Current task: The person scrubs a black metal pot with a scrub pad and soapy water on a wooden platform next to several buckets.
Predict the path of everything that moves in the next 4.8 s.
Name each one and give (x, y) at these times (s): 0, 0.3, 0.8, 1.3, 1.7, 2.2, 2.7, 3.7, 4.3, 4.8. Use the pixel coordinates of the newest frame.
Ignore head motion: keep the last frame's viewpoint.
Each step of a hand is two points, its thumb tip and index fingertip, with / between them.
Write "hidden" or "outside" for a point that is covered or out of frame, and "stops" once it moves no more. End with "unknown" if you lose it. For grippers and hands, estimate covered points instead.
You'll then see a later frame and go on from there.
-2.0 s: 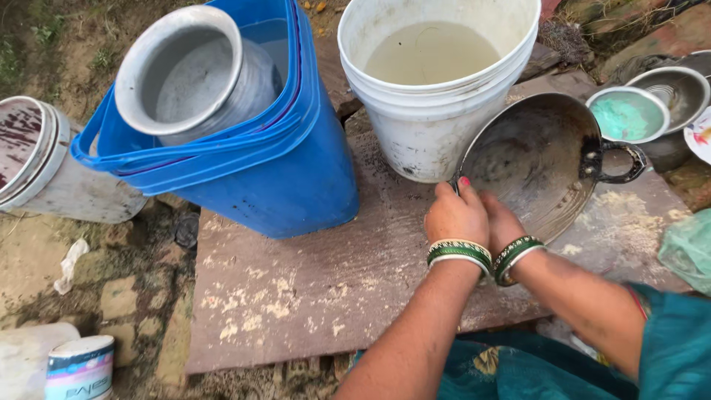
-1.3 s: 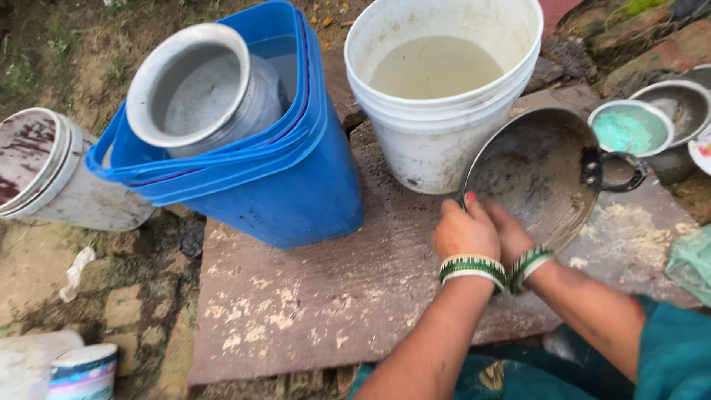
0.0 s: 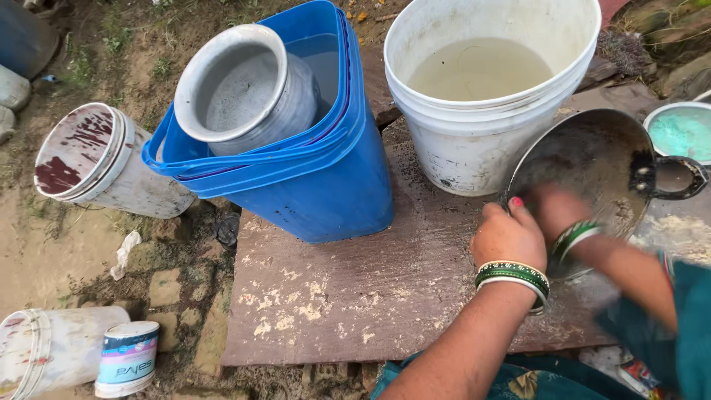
black metal pot with handles: (582, 187) (580, 184) (580, 186) (583, 187) (579, 192) (575, 201) (565, 225) (561, 219) (563, 205) (573, 208)
green scrub pad with steel wool: hidden hidden hidden hidden (548, 178) (565, 165) (559, 181) (582, 186) (576, 189) (573, 174)
left hand: (519, 198)/(505, 217) (520, 199)/(505, 219) (521, 202)/(506, 221) (525, 204)/(509, 222) (529, 204)/(513, 223) (519, 210)/(509, 230) (508, 216)/(498, 235) (525, 205)/(506, 221) stops
right hand: (523, 205)/(533, 196) (514, 206)/(516, 208) (516, 210)/(517, 206) (525, 212)/(527, 205) (579, 136)/(581, 131) (572, 142)/(583, 136) (591, 145)/(610, 141) (598, 155)/(610, 155) (605, 156)/(628, 163) (598, 145)/(615, 140)

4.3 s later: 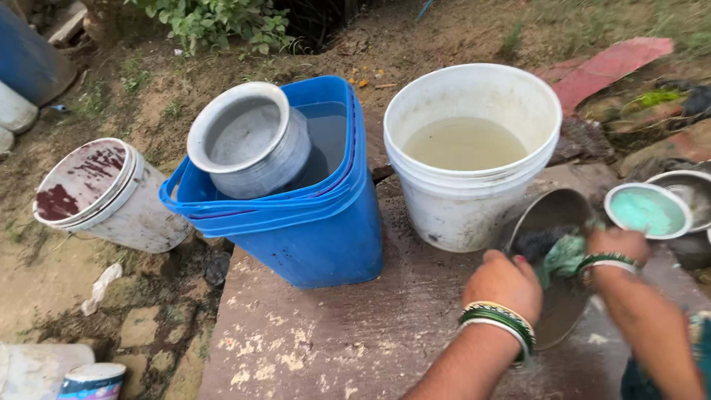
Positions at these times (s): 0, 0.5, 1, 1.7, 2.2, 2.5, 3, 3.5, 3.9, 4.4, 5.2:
black metal pot with handles: (550, 267) (558, 270) (564, 278) (542, 269) (553, 271) (561, 271) (557, 271) (556, 273) (559, 268) (559, 258) (537, 263)
green scrub pad with steel wool: (560, 253) (557, 239) (544, 260) (543, 256) (560, 253) (535, 265) (551, 242) (552, 252) (541, 313) (546, 328) (542, 279)
left hand: (521, 260)/(502, 273) (519, 262)/(500, 275) (517, 263)/(500, 276) (509, 261)/(494, 275) (512, 265)/(496, 278) (514, 265)/(498, 278) (512, 263)/(496, 275) (513, 263)/(497, 276) (504, 265)/(490, 277) (504, 259)/(490, 271) (497, 259)/(486, 272)
right hand: (586, 226)/(605, 235) (579, 215)/(594, 212) (558, 222)/(566, 220) (587, 224)/(592, 225) (581, 215)/(594, 226) (542, 224)/(546, 225) (569, 212)/(579, 213) (562, 219)/(573, 226) (524, 253)/(529, 247) (513, 264)/(515, 259) (546, 233)/(553, 235)

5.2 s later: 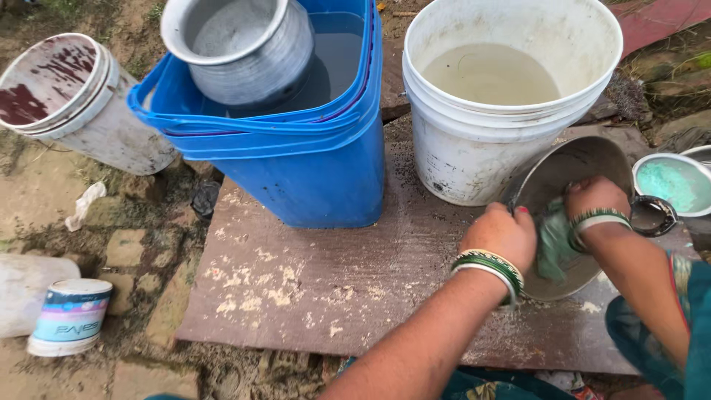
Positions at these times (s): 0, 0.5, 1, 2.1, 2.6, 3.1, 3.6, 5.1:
black metal pot with handles: (570, 217) (587, 219) (590, 214) (599, 226) (601, 227) (614, 220) (611, 219) (602, 225)
green scrub pad with steel wool: (554, 236) (632, 230) (527, 238) (593, 220) (565, 257) (547, 248) (526, 237) (598, 258)
right hand: (570, 187)/(576, 190) (562, 239)/(555, 222) (509, 263)/(527, 223) (603, 255)/(592, 221) (582, 278)/(571, 256) (525, 269)/(525, 251) (516, 257)/(527, 233) (594, 279)/(595, 246)

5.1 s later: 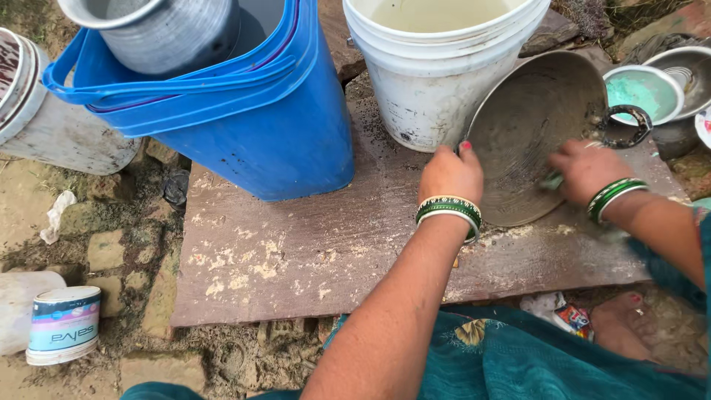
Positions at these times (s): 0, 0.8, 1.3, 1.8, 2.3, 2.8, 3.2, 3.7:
black metal pot with handles: (535, 139) (543, 131) (537, 124) (537, 127) (541, 130) (537, 133) stops
green scrub pad with steel wool: (552, 180) (495, 197) (547, 183) (543, 184) (528, 166) (515, 158) (489, 173) (523, 165)
left hand: (464, 145)/(452, 160) (464, 139)/(450, 155) (459, 129)/(447, 146) (459, 129)/(446, 148) (462, 132)/(447, 147) (456, 138)/(442, 150) stops
right hand: (550, 201)/(548, 169) (489, 206)/(501, 182) (554, 184)/(548, 168) (550, 186)/(543, 170) (528, 124)/(534, 112) (542, 113)/(549, 122) (471, 226)/(473, 188) (544, 132)/(557, 125)

